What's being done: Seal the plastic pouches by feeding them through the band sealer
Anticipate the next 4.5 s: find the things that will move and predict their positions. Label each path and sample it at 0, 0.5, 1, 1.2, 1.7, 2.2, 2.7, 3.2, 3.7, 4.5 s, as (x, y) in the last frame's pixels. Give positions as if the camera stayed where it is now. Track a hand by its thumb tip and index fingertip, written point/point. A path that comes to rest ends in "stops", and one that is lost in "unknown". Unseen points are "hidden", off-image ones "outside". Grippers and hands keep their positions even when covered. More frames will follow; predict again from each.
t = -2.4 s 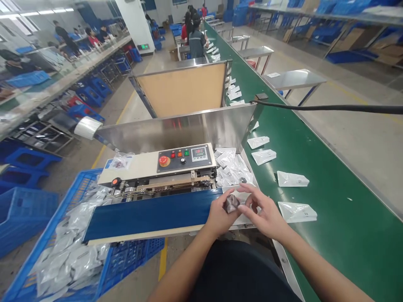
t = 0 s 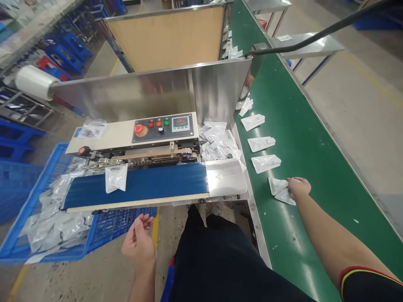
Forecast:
white plastic pouch: (272, 194) (257, 168) (216, 190) (210, 181) (189, 187) (211, 187) (212, 181) (190, 169) (197, 182) (191, 175)
white plastic pouch: (266, 146) (255, 154) (202, 171) (196, 165) (165, 172) (165, 172) (165, 172) (165, 172) hidden hidden
left hand: (140, 216)/(144, 215) (157, 207)/(162, 203) (202, 161)/(206, 173) (194, 157)/(198, 169) (185, 178)/(186, 175) (195, 169)/(201, 175) (182, 161)/(187, 166) (195, 173)/(202, 173) (202, 177)/(207, 171) (193, 171)/(200, 179)

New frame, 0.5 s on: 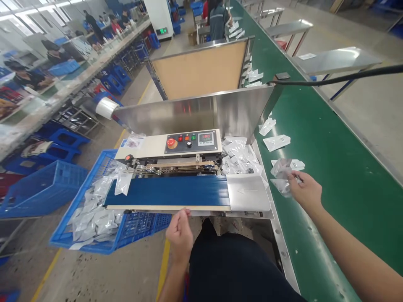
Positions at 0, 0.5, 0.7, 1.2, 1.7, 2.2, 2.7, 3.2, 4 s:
white plastic pouch: (283, 185) (241, 201) (234, 192) (214, 195) (237, 197) (236, 192) (217, 179) (224, 191) (216, 185)
white plastic pouch: (281, 169) (224, 182) (218, 175) (191, 180) (191, 180) (191, 180) (191, 180) hidden hidden
white plastic pouch: hidden hidden hidden hidden (164, 168) (177, 168) (76, 175) stops
left hand: (184, 211)/(187, 208) (226, 173)/(228, 184) (218, 169)/(220, 180) (209, 187)/(209, 185) (219, 180)/(225, 186) (206, 171)/(209, 177) (220, 183)/(225, 184) (226, 187)/(230, 182) (217, 182)/(223, 189)
right hand: (287, 174)/(289, 176) (235, 178)/(243, 181) (228, 174)/(235, 175) (217, 177)/(220, 176) (228, 182)/(234, 188) (221, 172)/(227, 176) (218, 168)/(219, 165) (231, 176)/(228, 185) unknown

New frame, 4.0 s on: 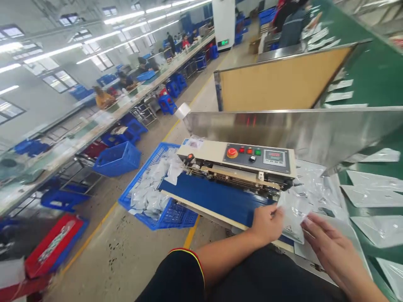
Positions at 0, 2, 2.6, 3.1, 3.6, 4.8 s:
white plastic pouch: (293, 214) (210, 179) (210, 179) hidden hidden hidden
white plastic pouch: hidden hidden hidden (307, 220) (291, 203) (205, 180)
white plastic pouch: hidden hidden outside (394, 267) (333, 224) (348, 233)
left hand: (285, 208)/(288, 219) (240, 202)/(238, 200) (251, 218)/(249, 214) (301, 209)/(302, 214) (282, 191)/(282, 201) (282, 194)/(282, 204)

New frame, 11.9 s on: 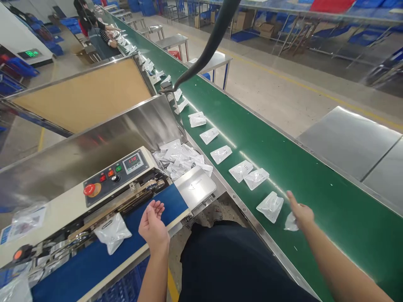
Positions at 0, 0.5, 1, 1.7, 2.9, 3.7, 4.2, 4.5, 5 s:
white plastic pouch: hidden hidden (240, 174) (176, 192) (94, 252) (94, 252) hidden hidden hidden
white plastic pouch: hidden hidden hidden hidden (169, 194) (117, 232) stops
white plastic pouch: hidden hidden hidden hidden hidden (167, 201) (174, 195) (150, 210) (150, 210)
white plastic pouch: (292, 221) (267, 202) (244, 184) (162, 206) (168, 205) (163, 213) (176, 204) (156, 215) (156, 213)
left hand: (150, 204)/(155, 201) (154, 210)/(158, 208) (146, 216)/(151, 212) (166, 191)/(170, 205) (167, 190)/(173, 198) (158, 202)/(167, 196) (162, 189)/(169, 201) (143, 210)/(143, 208) (164, 203)/(173, 199)

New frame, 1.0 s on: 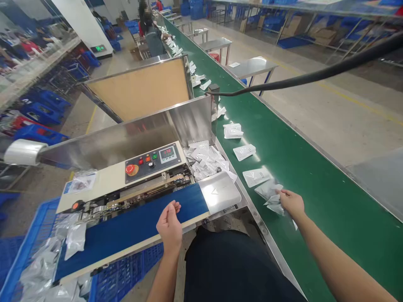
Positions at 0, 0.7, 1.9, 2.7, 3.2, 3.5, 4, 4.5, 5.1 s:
white plastic pouch: (268, 190) (200, 190) (124, 221) (124, 221) hidden hidden hidden hidden hidden
white plastic pouch: hidden hidden (195, 190) (145, 211) (145, 211) (145, 211) (145, 211) hidden hidden
white plastic pouch: hidden hidden hidden (192, 196) (197, 192) (174, 199) (174, 199) (174, 199) hidden
white plastic pouch: (277, 202) (199, 201) (202, 201) (197, 208) (207, 203) (189, 207) (189, 205) (180, 196) (157, 199)
left hand: (172, 204)/(175, 202) (191, 187)/(192, 200) (192, 185)/(196, 194) (185, 195)/(192, 191) (188, 184)/(192, 197) (169, 198)/(167, 196) (190, 197)/(197, 196) (179, 186)/(182, 190) (162, 198)/(161, 194)
right hand: (276, 190)/(277, 193) (202, 184)/(212, 186) (198, 183)/(208, 185) (197, 182)/(201, 182) (198, 181)/(206, 185) (189, 176)/(193, 181) (198, 189)/(201, 189) (189, 179)/(194, 185) (334, 260)/(351, 278)

